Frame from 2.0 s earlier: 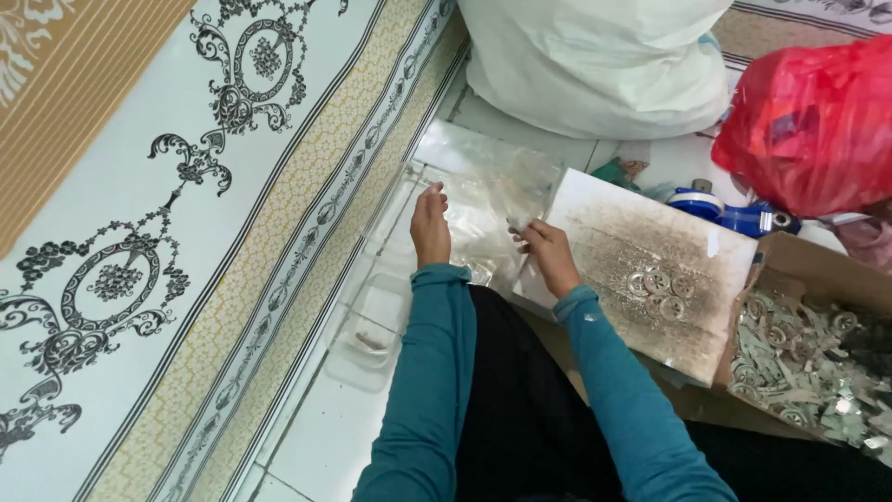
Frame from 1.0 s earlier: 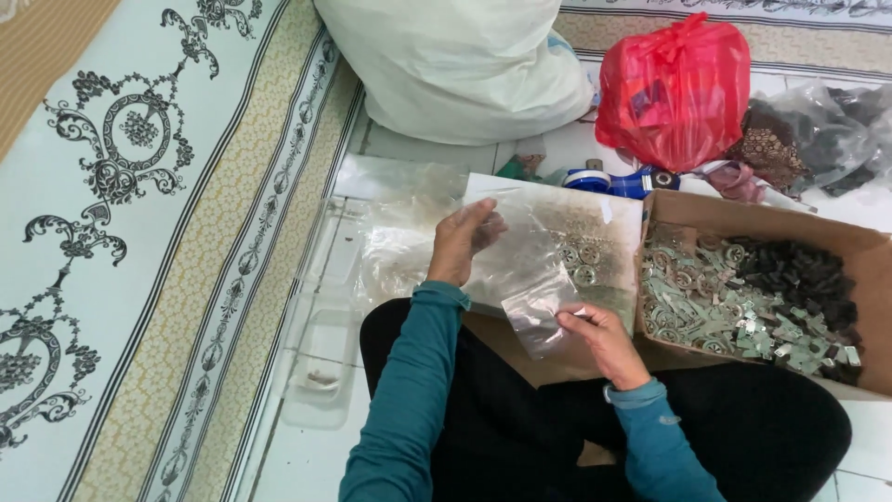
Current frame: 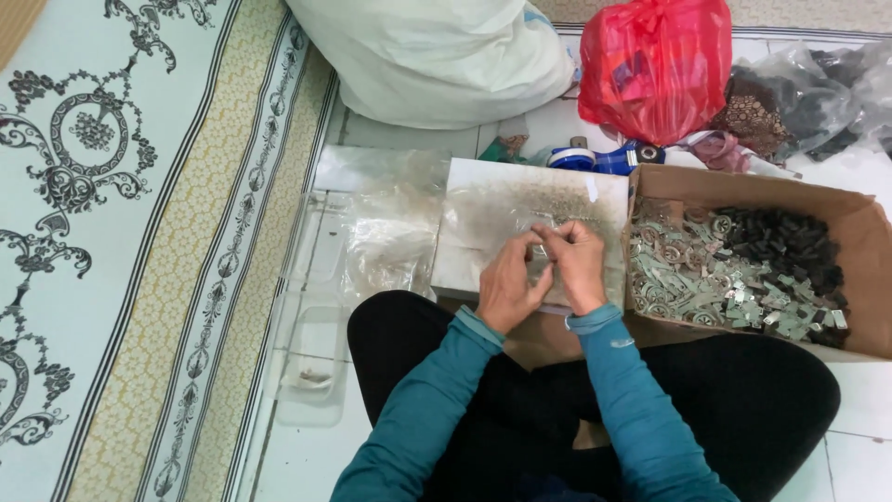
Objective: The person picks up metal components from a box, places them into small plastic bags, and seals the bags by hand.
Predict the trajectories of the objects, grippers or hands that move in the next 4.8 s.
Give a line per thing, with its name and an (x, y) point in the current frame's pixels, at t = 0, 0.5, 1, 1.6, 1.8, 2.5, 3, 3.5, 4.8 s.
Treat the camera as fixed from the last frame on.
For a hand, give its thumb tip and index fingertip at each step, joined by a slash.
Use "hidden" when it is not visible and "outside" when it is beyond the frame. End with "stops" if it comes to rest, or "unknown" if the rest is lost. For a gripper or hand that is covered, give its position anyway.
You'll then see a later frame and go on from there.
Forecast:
small clear plastic bag: (505, 226) (510, 205) (511, 228) (515, 218) (515, 218) (519, 212) (557, 236) (549, 217) (534, 197)
round metal ring: hidden hidden (571, 259) (537, 259) hidden hidden hidden hidden hidden
round metal ring: hidden hidden hidden hidden hidden (571, 244) (588, 220) hidden hidden
left hand: (551, 267)/(540, 239) (499, 242)/(514, 235) (491, 239)/(508, 225) (508, 239)/(522, 229) (512, 240)/(525, 230) (486, 224)/(505, 185) (542, 245)/(551, 213) (521, 225)/(526, 189) (510, 205)/(516, 168)
right hand: (534, 226)/(545, 239) (541, 228)/(549, 219) (563, 266)/(578, 253) (538, 259)/(537, 255) (533, 247)/(530, 242) (561, 250)/(567, 235) (600, 223)/(599, 213) (589, 197)/(585, 188) (542, 250)/(542, 233)

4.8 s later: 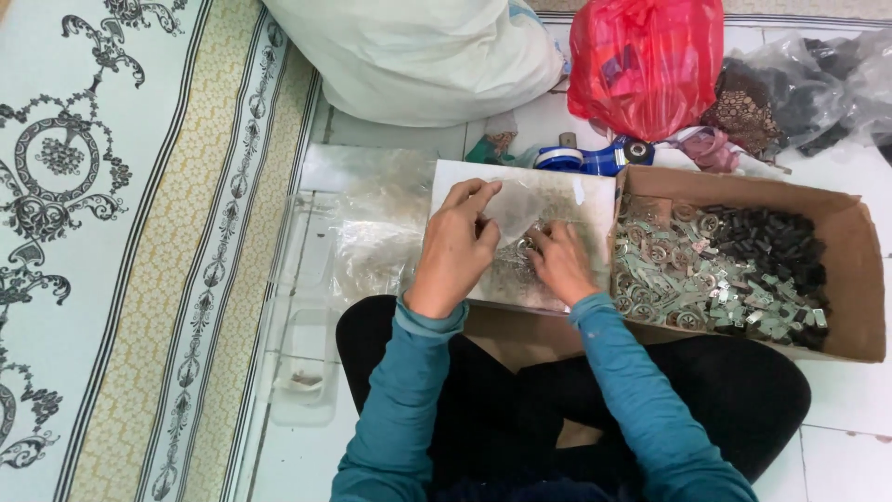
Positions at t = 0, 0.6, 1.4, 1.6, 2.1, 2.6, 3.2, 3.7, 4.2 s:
small clear plastic bag: (513, 212) (533, 213) (535, 218) (543, 214) (541, 220) (547, 231) (546, 217) (534, 217) (545, 224)
round metal ring: (535, 240) (575, 193) hidden hidden hidden hidden hidden hidden hidden
round metal ring: hidden hidden (565, 236) (584, 212) hidden hidden hidden hidden hidden
round metal ring: hidden hidden hidden hidden hidden hidden hidden (552, 234) (575, 210)
left hand: (489, 220)/(495, 182) (509, 219)/(516, 186) (508, 223)/(516, 192) (514, 222)/(521, 184) (511, 226)/(519, 186) (521, 239)/(525, 203) (517, 227)/(519, 188) (509, 223)/(513, 187) (517, 231)/(521, 192)
right hand: (528, 252)/(529, 234) (589, 195)/(592, 187) (563, 247)/(570, 235) (597, 220)/(602, 209) (586, 204)/(587, 197) (558, 252)/(566, 245) (579, 187)/(581, 173) (539, 237)/(555, 226) (585, 214)/(594, 202)

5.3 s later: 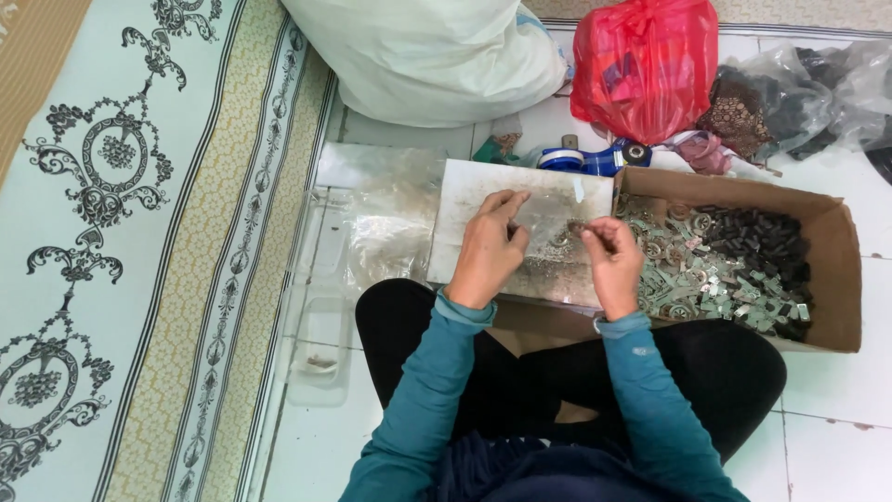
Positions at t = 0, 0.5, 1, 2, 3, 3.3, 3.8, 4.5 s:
small clear plastic bag: (548, 220) (546, 218) (544, 220) (543, 215) (544, 227) (546, 235) (544, 244) (536, 250)
round metal ring: hidden hidden hidden hidden (548, 251) (578, 220) hidden hidden
left hand: (521, 228)/(526, 192) (521, 228)/(527, 189) (516, 227)/(520, 191) (518, 221)/(522, 186) (517, 235)/(521, 197) (522, 239)/(527, 203) (526, 227)/(549, 193) (498, 255)/(503, 210)
right hand: (585, 233)/(590, 223) (576, 205)/(574, 193) (565, 240)/(570, 232) (540, 225)/(548, 209) (535, 245)/(554, 229) (576, 221)/(595, 206) (582, 233)/(583, 194) (542, 276)/(553, 224)

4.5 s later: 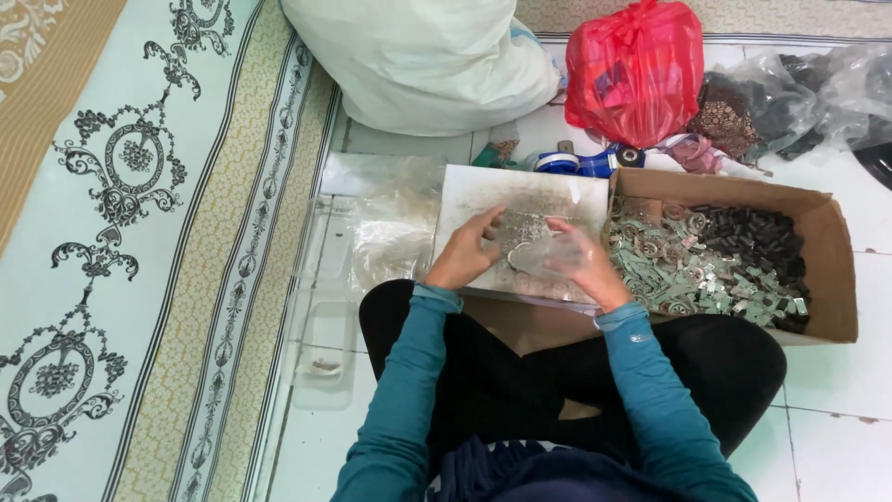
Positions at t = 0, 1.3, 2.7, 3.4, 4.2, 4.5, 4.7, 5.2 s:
small clear plastic bag: (535, 244) (548, 281) (544, 266) (542, 272) (541, 248) stops
left hand: (498, 248)/(502, 206) (534, 283)/(548, 267) (524, 277)/(542, 261) (520, 295)/(544, 272) (510, 265)/(510, 244) (522, 274)/(536, 252) (522, 284)/(529, 267) (530, 292)/(527, 270)
right hand: (542, 269)/(551, 219) (556, 291)/(547, 261) (556, 311)/(541, 280) (569, 322)/(548, 283) (562, 268)/(572, 250) (560, 268)/(550, 251) (562, 270)/(555, 249) (545, 276)/(534, 258)

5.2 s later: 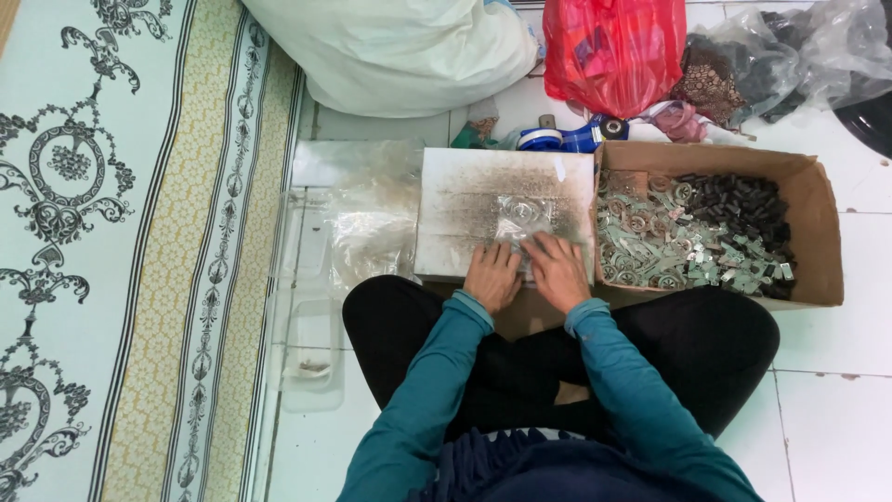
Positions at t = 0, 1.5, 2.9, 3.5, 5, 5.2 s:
left hand: (519, 279)/(515, 256) (519, 254)/(513, 251) (513, 257)/(518, 239) (511, 246)/(505, 247) (505, 239)/(520, 235) (506, 237)/(520, 233)
right hand: (534, 262)/(522, 244) (550, 249)/(548, 247) (540, 253)/(541, 241) (547, 240)/(547, 239) (550, 234)/(551, 228) (549, 232)/(551, 227)

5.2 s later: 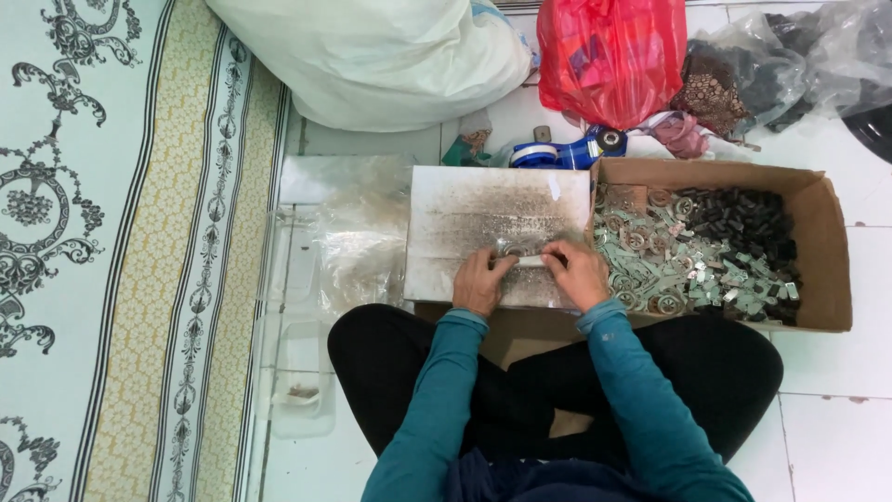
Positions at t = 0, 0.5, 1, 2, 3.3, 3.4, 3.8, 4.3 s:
strip of clear tape: hidden hidden hidden (600, 127) (552, 188) (533, 221) (501, 239) (520, 235)
right hand: (543, 259)/(545, 252) (597, 151)/(595, 147) (576, 142)/(576, 142) (594, 140)/(602, 125) (559, 208)/(550, 168) (545, 241)/(525, 203) (533, 269)/(498, 231) (526, 258)/(514, 208)

